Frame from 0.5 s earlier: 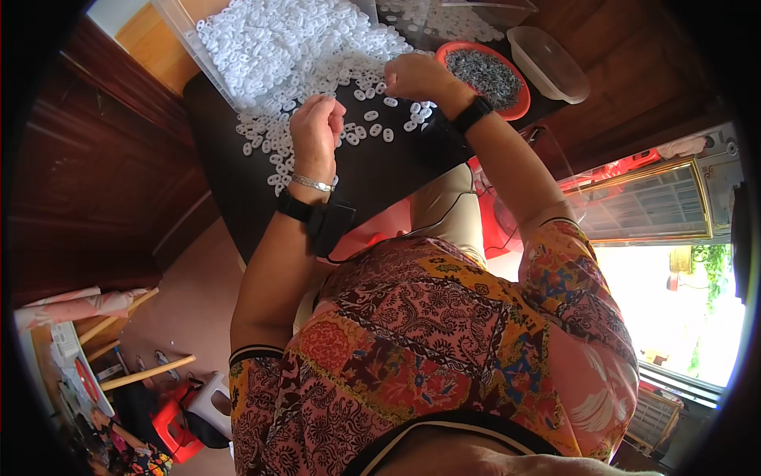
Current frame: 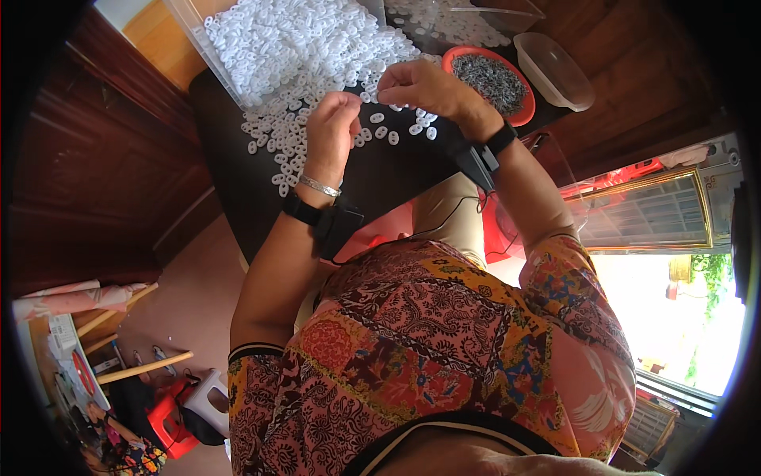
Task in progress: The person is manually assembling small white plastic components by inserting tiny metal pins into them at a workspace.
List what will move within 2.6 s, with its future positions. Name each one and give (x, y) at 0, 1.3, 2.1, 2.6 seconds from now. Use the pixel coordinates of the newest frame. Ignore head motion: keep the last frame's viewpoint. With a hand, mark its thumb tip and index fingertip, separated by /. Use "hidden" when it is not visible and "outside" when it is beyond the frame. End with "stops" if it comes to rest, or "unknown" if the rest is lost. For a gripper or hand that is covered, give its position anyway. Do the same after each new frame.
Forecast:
small white oval plastic piece: (373, 96) (375, 131) (368, 129) (371, 123)
left hand: (355, 102)/(363, 106) (372, 114)/(376, 130) (363, 117)/(363, 131) (366, 119)/(364, 135)
right hand: (384, 98)/(384, 98) (383, 133)/(385, 128) (467, 89)/(466, 84) (473, 95)/(471, 95)

